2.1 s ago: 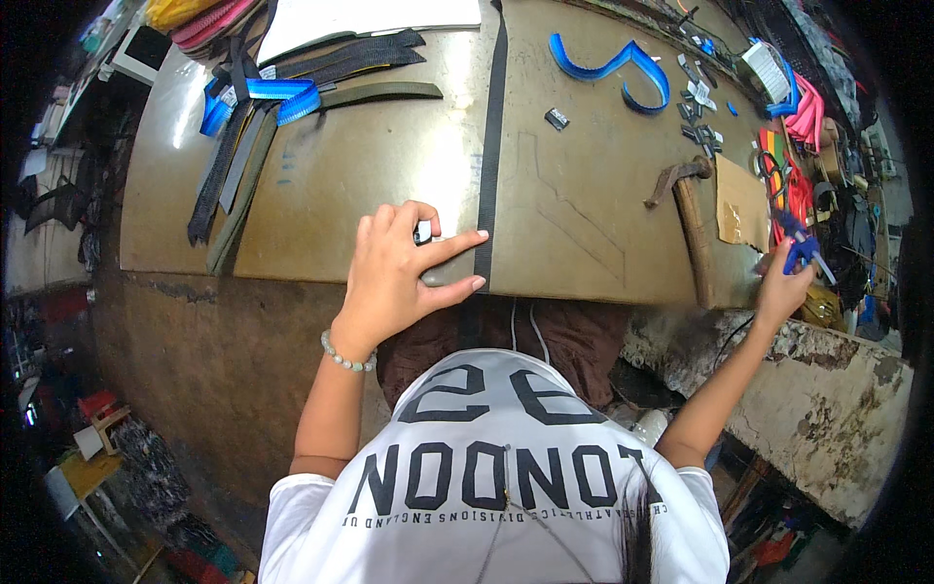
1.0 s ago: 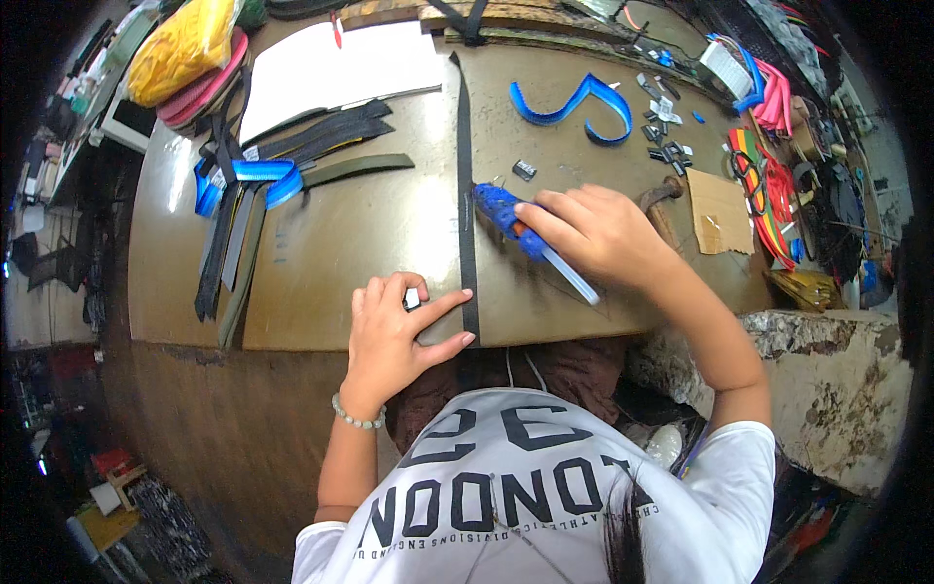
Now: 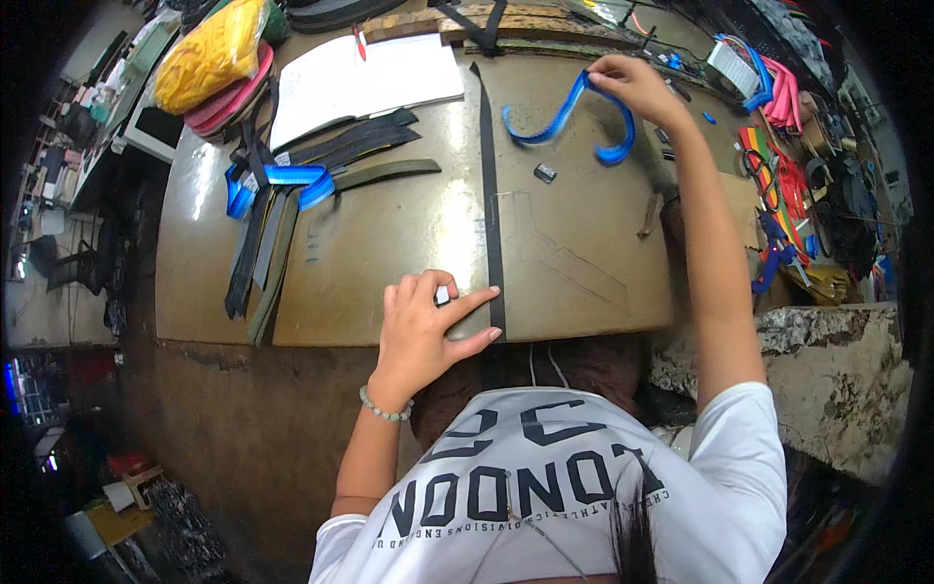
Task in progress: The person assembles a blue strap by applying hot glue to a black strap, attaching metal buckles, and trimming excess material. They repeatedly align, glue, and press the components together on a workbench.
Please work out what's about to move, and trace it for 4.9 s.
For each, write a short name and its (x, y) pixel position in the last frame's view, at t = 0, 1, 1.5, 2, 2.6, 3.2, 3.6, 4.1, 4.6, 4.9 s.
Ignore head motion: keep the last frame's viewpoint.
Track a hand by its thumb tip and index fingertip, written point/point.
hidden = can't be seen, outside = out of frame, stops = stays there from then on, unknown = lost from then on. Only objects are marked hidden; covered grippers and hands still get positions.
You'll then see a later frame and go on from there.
blue hot glue gun: (775, 260) (775, 260) (775, 260) (775, 260) (775, 260) (775, 260) (775, 260) (745, 193) (571, 192) (577, 218)
blue gradient V-shaped strap: (587, 79) (495, 216) (492, 216) (488, 218) (492, 219) (496, 219) (492, 219) (510, 228) stops
white printed label: (441, 295) (445, 297) hidden hidden hidden hidden hidden (471, 256) stops
left hand: (490, 331)/(491, 290) (494, 334)/(491, 295) (486, 303)/(476, 275) (436, 266)/(421, 247) (481, 237)/(487, 221) (474, 239)/(486, 221) (476, 238)/(488, 220) (490, 246)/(493, 220) stops
right hand: (590, 81)/(590, 73) (500, 214)/(507, 206) (499, 215)/(498, 205) (494, 215)/(494, 210) (567, 267)/(561, 252) (533, 263)/(524, 236) (715, 317)/(718, 314) (736, 214)/(744, 204) (566, 199)/(580, 190) (569, 228)/(580, 211)

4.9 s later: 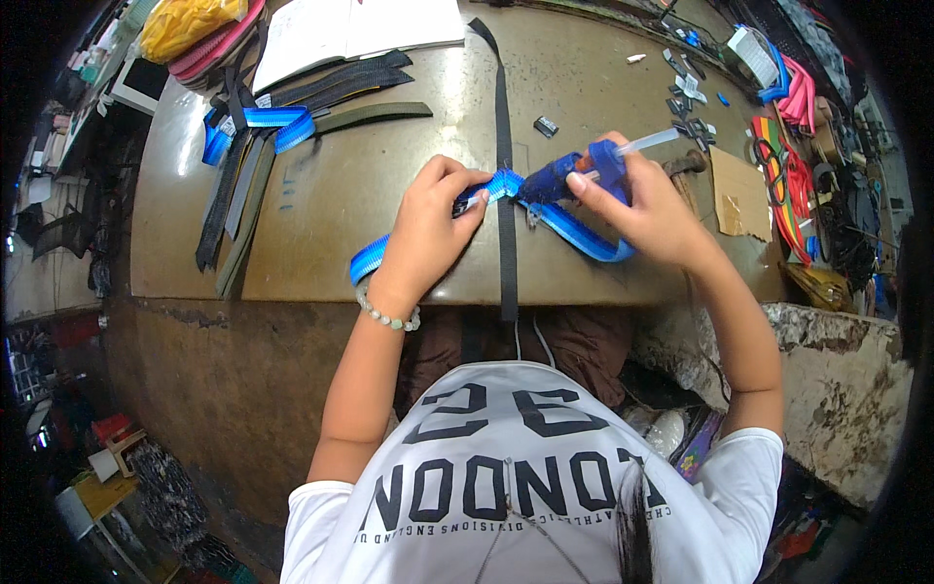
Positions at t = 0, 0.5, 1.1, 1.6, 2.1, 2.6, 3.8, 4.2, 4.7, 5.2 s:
blue hot glue gun: (581, 175) (776, 198) (779, 250) stops
small black folded tag: (546, 127) (546, 127) (542, 117) (540, 113) (517, 180) (496, 180) (495, 189) stops
white printed label: (464, 204) (460, 205) (450, 203) (434, 190) (453, 193) (445, 191) hidden hidden hidden hidden
left hand: (485, 197)/(488, 177) (481, 198)/(484, 177) (474, 186)/(475, 172) (463, 168)/(465, 152) (500, 189)/(482, 188) (488, 189)/(472, 177) (494, 194)/(490, 182) (510, 196)/(501, 168) (486, 194)/(490, 174) (483, 196)/(486, 176)
right hand: (571, 185)/(583, 170) (768, 201)/(760, 205) (543, 127)/(550, 116) (535, 121)/(532, 109) (520, 172)/(500, 143) (623, 202)/(630, 185) (506, 159)/(504, 156) (504, 145)/(513, 137) (535, 216)/(515, 189) (582, 202)/(580, 161)

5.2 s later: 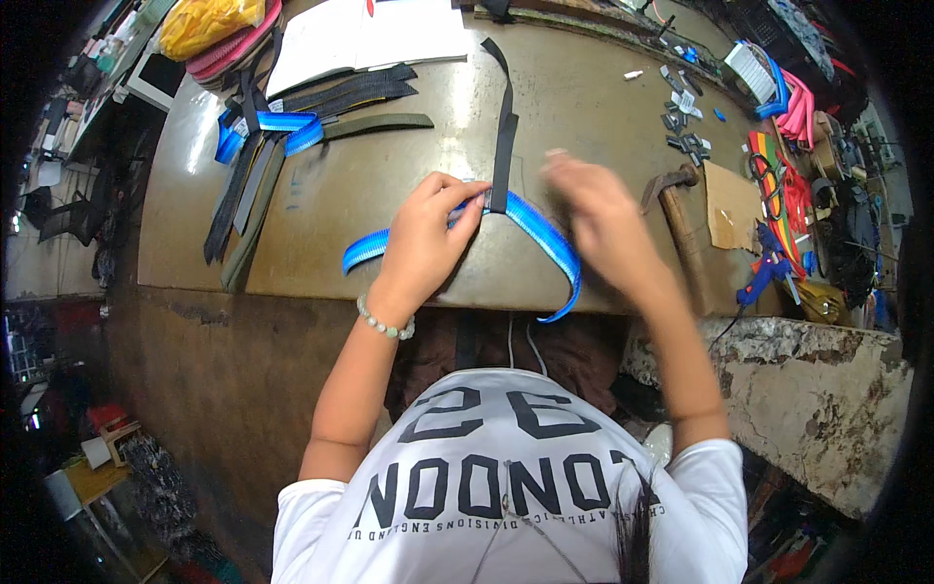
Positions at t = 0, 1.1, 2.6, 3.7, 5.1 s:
blue hot glue gun: (772, 263) (772, 263) (772, 263) (772, 263) (631, 201)
long black strap: (501, 171) (513, 174) (526, 209) (535, 226) (537, 252)
blue gradient V-shaped strap: (502, 200) (509, 203) (527, 220) (544, 225) (536, 221)
wooden-handled claw hammer: (680, 226) (634, 217) (663, 202) stops
left hand: (478, 205)/(482, 186) (483, 218)/(477, 201) (512, 220)/(503, 209) (516, 224)/(529, 208) (517, 219)/(510, 206)
right hand: (574, 213)/(572, 173) (624, 207)/(640, 197) (535, 210)/(530, 170) (545, 269)/(534, 252) (643, 213)/(650, 177)

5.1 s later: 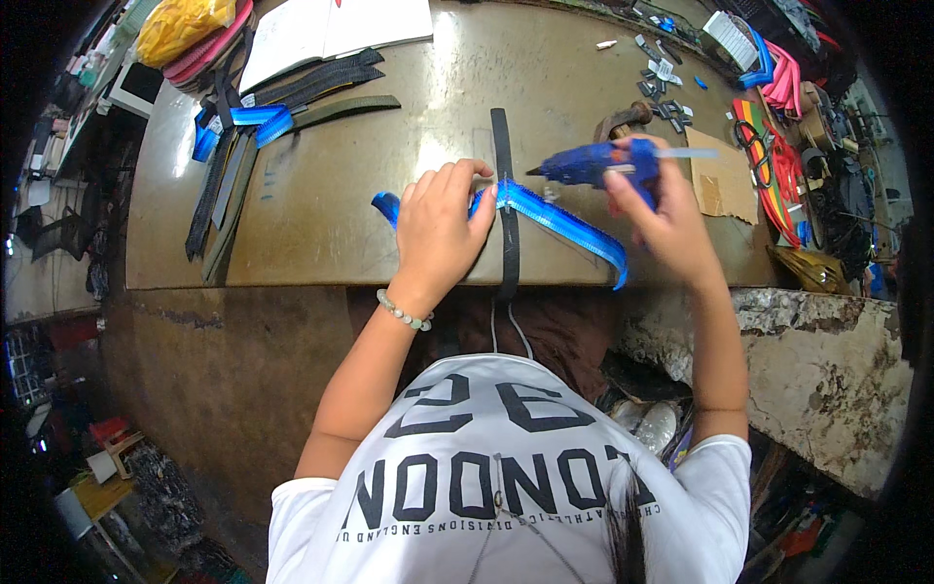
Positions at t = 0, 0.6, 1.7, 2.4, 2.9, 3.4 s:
blue hot glue gun: (606, 165) (578, 199) (775, 219) stops
white printed label: hidden hidden (451, 175) (521, 213) (522, 253) (533, 230)
left hand: (490, 193)/(482, 180) (492, 192)/(483, 176) (484, 200)/(455, 132) (467, 202)/(477, 169) (509, 252)/(521, 243) (516, 238)/(516, 228)
right hand: (620, 177)/(626, 142) (583, 219)/(594, 180) (480, 214)/(466, 201) (559, 227)/(540, 223) (537, 265)/(535, 219) (535, 248)/(536, 210)

